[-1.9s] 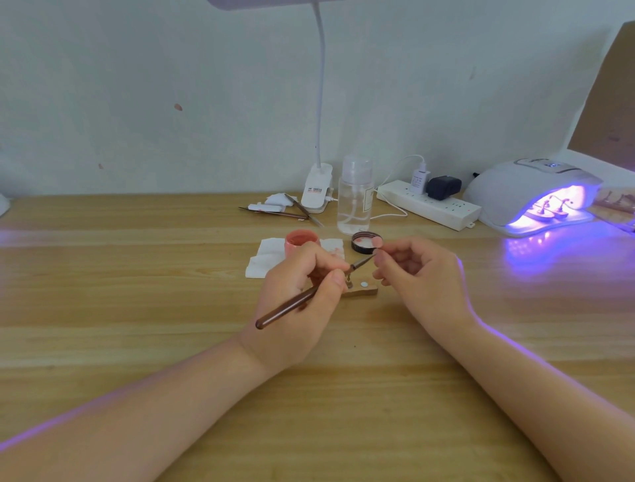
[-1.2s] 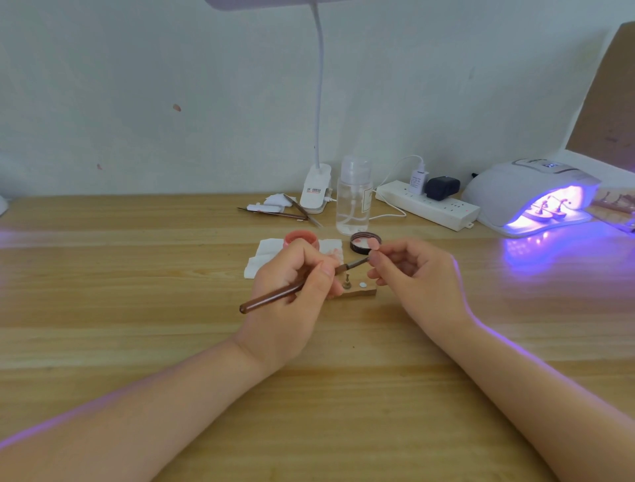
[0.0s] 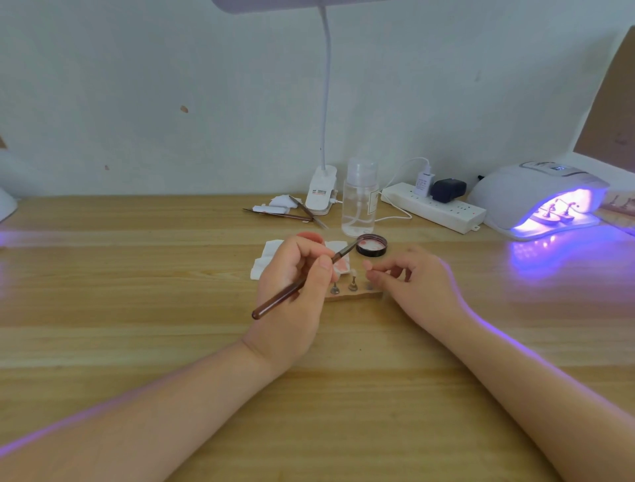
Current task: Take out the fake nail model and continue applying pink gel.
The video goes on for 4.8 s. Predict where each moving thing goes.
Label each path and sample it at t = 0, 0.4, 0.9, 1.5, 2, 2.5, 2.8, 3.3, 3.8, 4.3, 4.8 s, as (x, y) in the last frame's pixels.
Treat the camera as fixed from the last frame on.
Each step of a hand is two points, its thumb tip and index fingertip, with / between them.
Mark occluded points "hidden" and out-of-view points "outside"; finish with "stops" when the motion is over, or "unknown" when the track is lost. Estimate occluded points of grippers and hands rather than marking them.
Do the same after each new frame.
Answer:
brown-handled nail brush: (304, 280) (305, 281) (304, 277) (299, 273) (292, 242) (270, 189) (293, 200) (268, 197) (234, 214) (243, 222) (240, 221)
fake nail on metal peg: (370, 273) (371, 278) (375, 278) hidden hidden (387, 279) hidden hidden hidden hidden hidden
fake nail on metal peg: (353, 281) (353, 281) (353, 281) (373, 273) (374, 271) (371, 274) (375, 266) (369, 267) stops
wooden nail display base: (338, 292) (338, 292) (342, 291) (356, 286) stops
left hand: (327, 256)/(336, 261) (325, 259)/(336, 264) (325, 255)/(338, 260) (319, 252)/(327, 252) (313, 227)/(318, 238) (283, 188)/(288, 202) (297, 215)/(298, 226) (280, 206)/(282, 209) (250, 218)/(250, 221) (258, 223)/(259, 226) (259, 222)/(260, 225)
right hand: (363, 270)/(365, 275) (360, 280)/(369, 279) (366, 290)/(369, 277) (365, 279)/(372, 280) (364, 265)/(372, 272) (368, 264)/(375, 276) (372, 270)/(374, 275) (369, 272)/(367, 273) stops

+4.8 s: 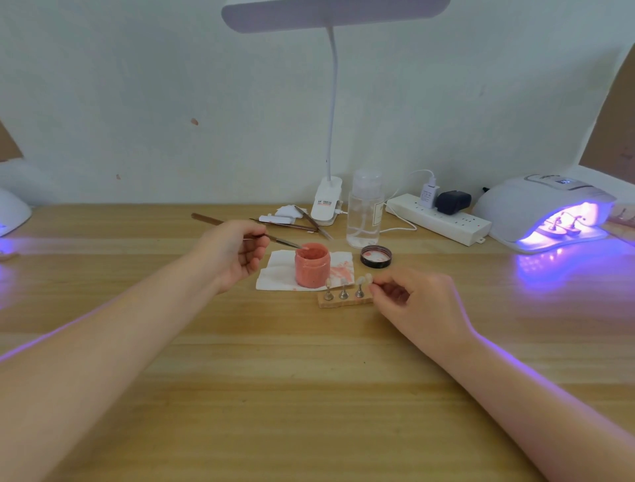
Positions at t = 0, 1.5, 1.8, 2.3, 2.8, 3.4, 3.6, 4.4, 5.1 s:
brown-handled nail brush: (247, 232) (327, 303) (325, 311) (330, 310) (316, 288) (316, 294) (325, 294) (317, 308) (319, 299)
fake nail on metal peg: (371, 282) (377, 267) stops
left hand: (265, 232)/(266, 236) (345, 289)/(355, 281) (344, 294)/(347, 293) (351, 292)/(355, 288) (339, 277)/(348, 276) (340, 280)/(350, 278) (347, 286)/(357, 275) (339, 294)/(350, 291) (341, 286)/(353, 278)
right hand: (373, 287)/(368, 286) (380, 273)/(376, 269) (381, 272)/(378, 270) (381, 273)/(377, 269) (378, 271)/(373, 268) (378, 271)/(374, 266) (380, 271)/(375, 268) stops

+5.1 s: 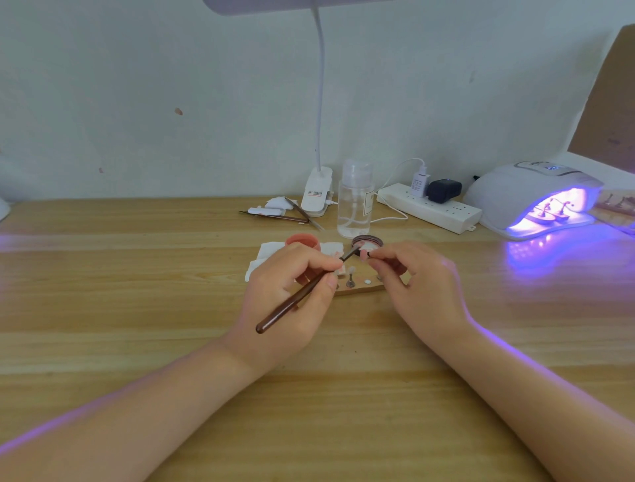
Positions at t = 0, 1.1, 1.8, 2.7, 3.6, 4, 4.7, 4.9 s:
left hand: (330, 275)/(342, 266) (335, 277)/(347, 270) (332, 259)/(342, 261) (326, 260)/(335, 271) (340, 274)/(349, 260) (338, 277)/(350, 268) (340, 273)/(348, 263) (330, 272)/(337, 278)

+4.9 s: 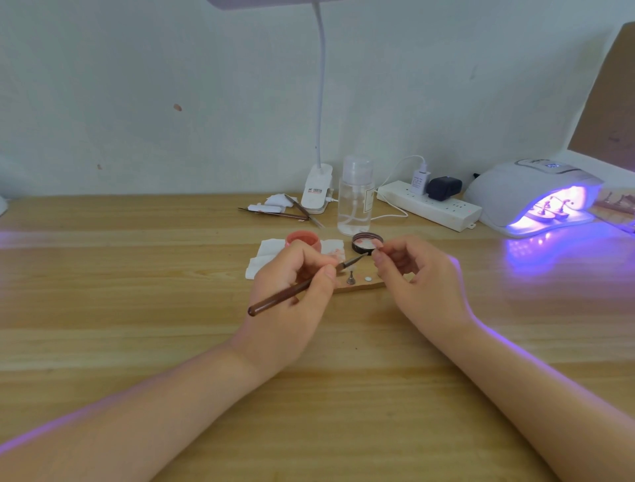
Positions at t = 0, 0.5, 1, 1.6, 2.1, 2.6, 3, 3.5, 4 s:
brown-handled nail brush: (308, 284) (318, 293) (313, 292) (307, 280) (301, 276) (303, 279) (303, 285) (305, 285) (300, 283)
left hand: (332, 269)/(338, 274) (340, 279)/(348, 267) (335, 275)/(346, 269) (334, 260)/(347, 261) (325, 255)/(336, 262) (330, 255)/(345, 256) (331, 264)/(340, 270) (334, 265)/(346, 263) (322, 266)/(337, 267)

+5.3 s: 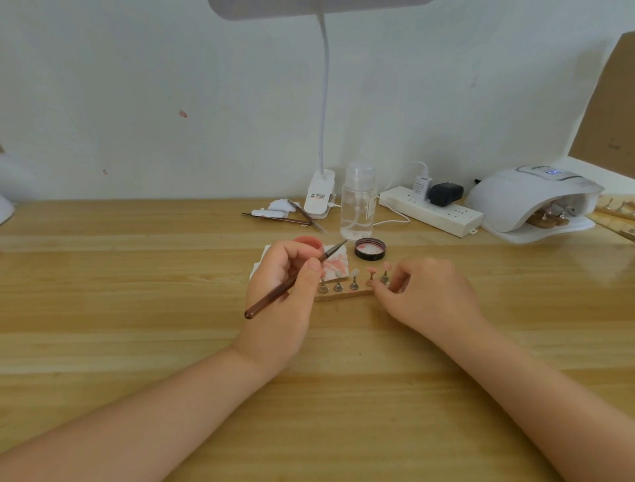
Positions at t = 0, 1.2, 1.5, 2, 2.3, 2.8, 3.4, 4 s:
brown-handled nail brush: (295, 279) (295, 281) (296, 281) (298, 280) (296, 278) (267, 198) (290, 207) (246, 218)
fake nail on metal peg: (354, 280) (354, 280) (354, 280) (371, 279) stops
left hand: (316, 259)/(328, 257) (316, 262)/(325, 261) (319, 263)/(325, 261) (320, 262)/(326, 262) (319, 259)/(327, 259) (282, 203)/(286, 211) (296, 224)/(299, 233) (258, 222)/(260, 224)
right hand: (375, 278)/(393, 292) (410, 263)/(426, 276) (371, 273)/(376, 286) (366, 272)/(373, 289) (370, 273)/(376, 288) (367, 277)/(370, 283) (365, 278)/(369, 287) (362, 278)/(365, 285)

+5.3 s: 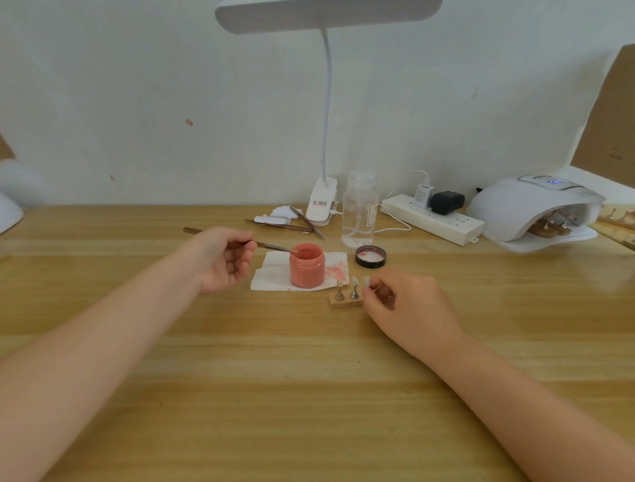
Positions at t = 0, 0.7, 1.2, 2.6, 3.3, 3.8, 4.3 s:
brown-handled nail brush: (240, 241) (278, 241) (308, 301) (309, 313) (308, 317) (311, 311) (311, 307)
fake nail on metal peg: (368, 285) (367, 277) stops
left hand: (254, 240)/(253, 243) (310, 230)/(308, 236) (336, 285)/(335, 283) (337, 294)/(337, 294) (335, 294)/(336, 296) (338, 293)/(338, 291) (339, 291)/(338, 290)
right hand: (364, 285)/(365, 291) (364, 283)/(364, 274) (367, 276)/(363, 272) (367, 277)/(361, 275) stops

